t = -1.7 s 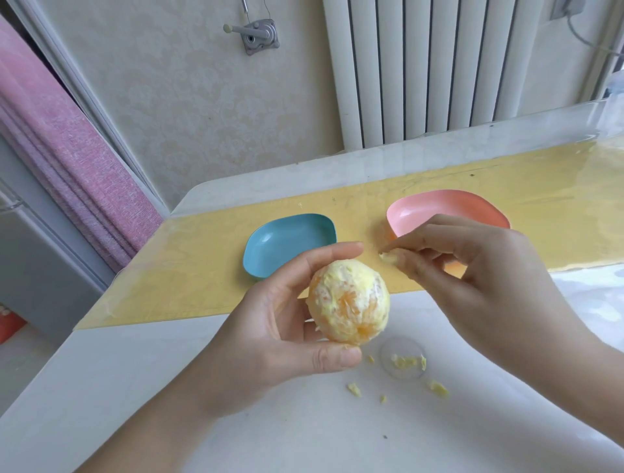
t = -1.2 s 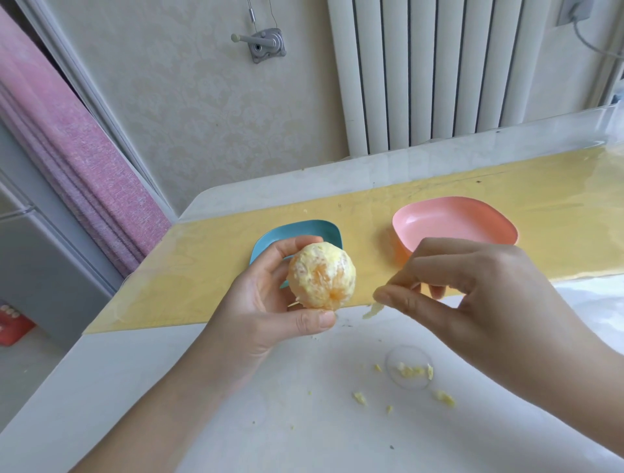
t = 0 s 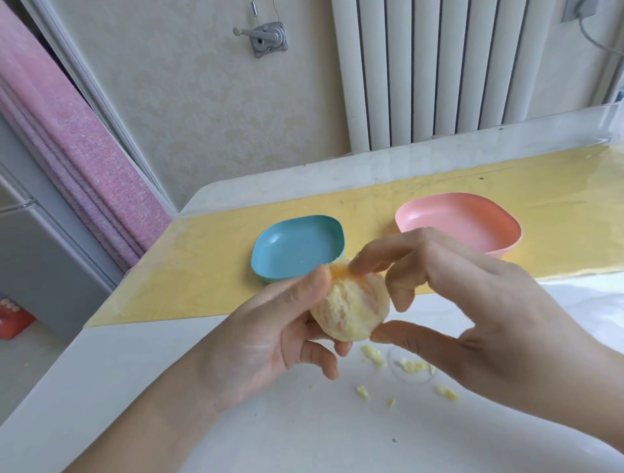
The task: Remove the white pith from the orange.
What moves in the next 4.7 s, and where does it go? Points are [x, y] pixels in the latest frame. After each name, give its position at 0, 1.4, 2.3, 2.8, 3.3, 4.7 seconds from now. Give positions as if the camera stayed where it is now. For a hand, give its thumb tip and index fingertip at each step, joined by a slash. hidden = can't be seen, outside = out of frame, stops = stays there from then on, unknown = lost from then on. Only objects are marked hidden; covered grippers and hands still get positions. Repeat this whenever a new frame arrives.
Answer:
peeled orange: [350, 302] [345, 306] [355, 325] [353, 325] [358, 356] [341, 311]
left hand: [338, 275]/[372, 295] [336, 278]/[381, 294] [362, 307]/[384, 344] [356, 297]/[375, 337] [368, 324]/[374, 378] [333, 272]/[368, 318]
right hand: [372, 322]/[395, 300] [375, 316]/[365, 284] [388, 369]/[405, 342] [382, 362]/[388, 333] [389, 366]/[390, 339] [329, 321]/[322, 300]

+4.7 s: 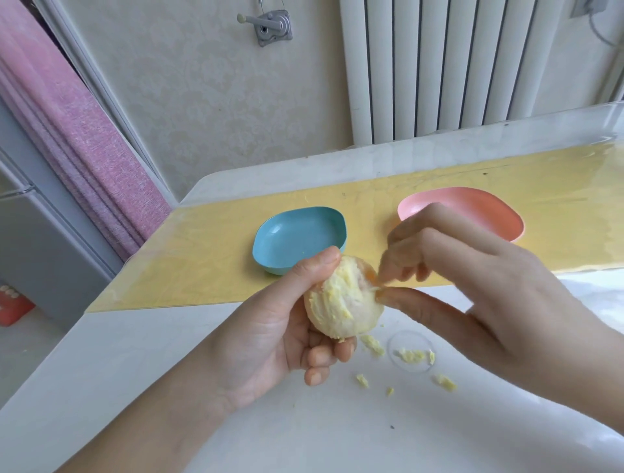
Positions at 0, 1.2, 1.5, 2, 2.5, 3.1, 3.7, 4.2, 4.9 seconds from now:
peeled orange: [344, 297] [326, 269] [309, 251] [312, 252] [318, 257] [330, 259] [339, 264] [344, 269] [342, 262]
long strip of pith: [377, 290] [362, 298] [350, 319] [403, 306] [407, 303] [413, 308] [425, 283] [424, 300] [423, 324]
left hand: [338, 259]/[371, 305] [309, 233]/[360, 286] [292, 217]/[359, 253] [306, 238]/[342, 246] [313, 247]/[347, 246] [316, 249]/[354, 256] [334, 270]/[360, 261] [354, 295]/[369, 253] [371, 314]/[355, 221]
right hand: [333, 307]/[325, 286] [379, 279]/[372, 281] [363, 330]/[359, 339] [365, 329]/[394, 317] [392, 315]/[393, 308] [402, 333]/[384, 323] [396, 293]/[388, 281] [401, 252]/[384, 256] [382, 290]/[387, 285]

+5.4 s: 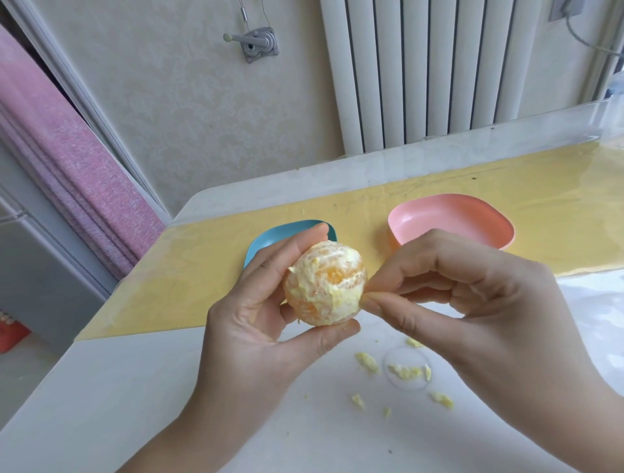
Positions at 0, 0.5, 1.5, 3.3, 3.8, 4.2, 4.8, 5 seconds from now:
peeled orange: hidden hidden [326, 293] [338, 304] [338, 297] [318, 276] [329, 289] [343, 306]

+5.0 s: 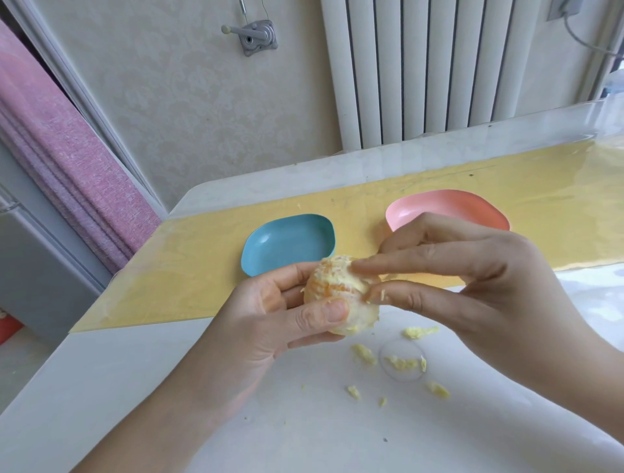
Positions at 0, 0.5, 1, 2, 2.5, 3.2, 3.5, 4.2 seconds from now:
peeled orange: [341, 295] [351, 299] [310, 266] [323, 283] [331, 293] [334, 299] [331, 297] [340, 308]
small bit of pith: hidden [374, 283] [370, 330] stops
left hand: [355, 319]/[357, 276] [346, 293]/[370, 284] [320, 292]/[319, 243] [350, 324]/[339, 245] [365, 341]/[344, 268] [367, 340]/[351, 276] [359, 337]/[351, 278] [359, 312]/[365, 297]
right hand: [374, 293]/[355, 265] [385, 263]/[376, 273] [376, 310]/[365, 311] [385, 288]/[360, 287] [368, 297]/[353, 275] [369, 299]/[364, 297] [370, 297]/[357, 285] [377, 304]/[378, 301]

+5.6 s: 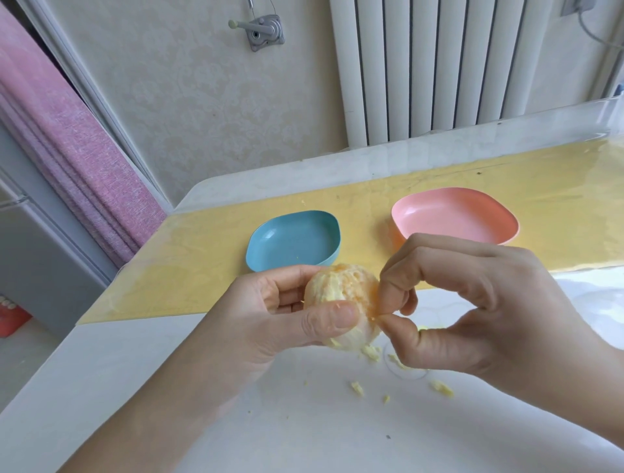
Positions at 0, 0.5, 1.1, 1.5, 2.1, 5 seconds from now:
peeled orange: [343, 307] [333, 294] [338, 301] [329, 286] [315, 268] [347, 291]
left hand: [362, 331]/[365, 289] [347, 298]/[358, 268] [345, 304]/[362, 281] [337, 289]/[355, 272] [347, 302]/[318, 236] [385, 346]/[362, 253]
right hand: [382, 323]/[393, 322] [374, 304]/[355, 270] [364, 328]/[371, 299] [364, 306]/[375, 278] [376, 283]/[378, 280] [381, 291]/[392, 295]

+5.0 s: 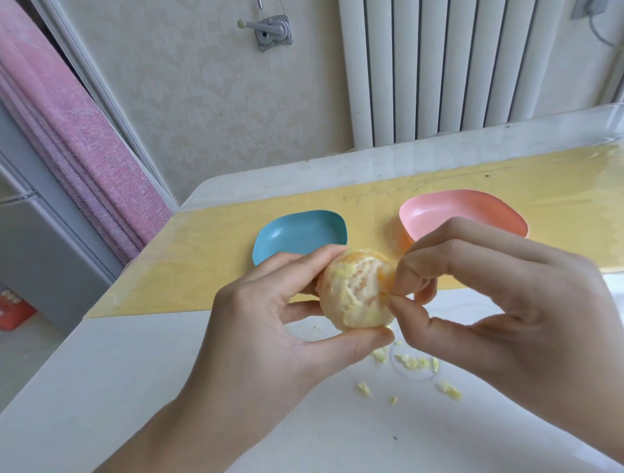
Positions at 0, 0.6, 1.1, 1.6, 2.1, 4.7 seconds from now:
peeled orange: [358, 290] [339, 273] [341, 275] [344, 281] [350, 285] [345, 260]
left hand: [396, 345]/[373, 252] [371, 325]/[350, 241] [369, 320]/[349, 238] [371, 323]/[352, 241] [372, 319]/[359, 243] [382, 323]/[352, 225]
right hand: [391, 290]/[402, 295] [400, 264]/[395, 258] [397, 276]/[409, 274] [377, 298]/[375, 286] [383, 305]/[395, 306] [347, 315]/[364, 292]

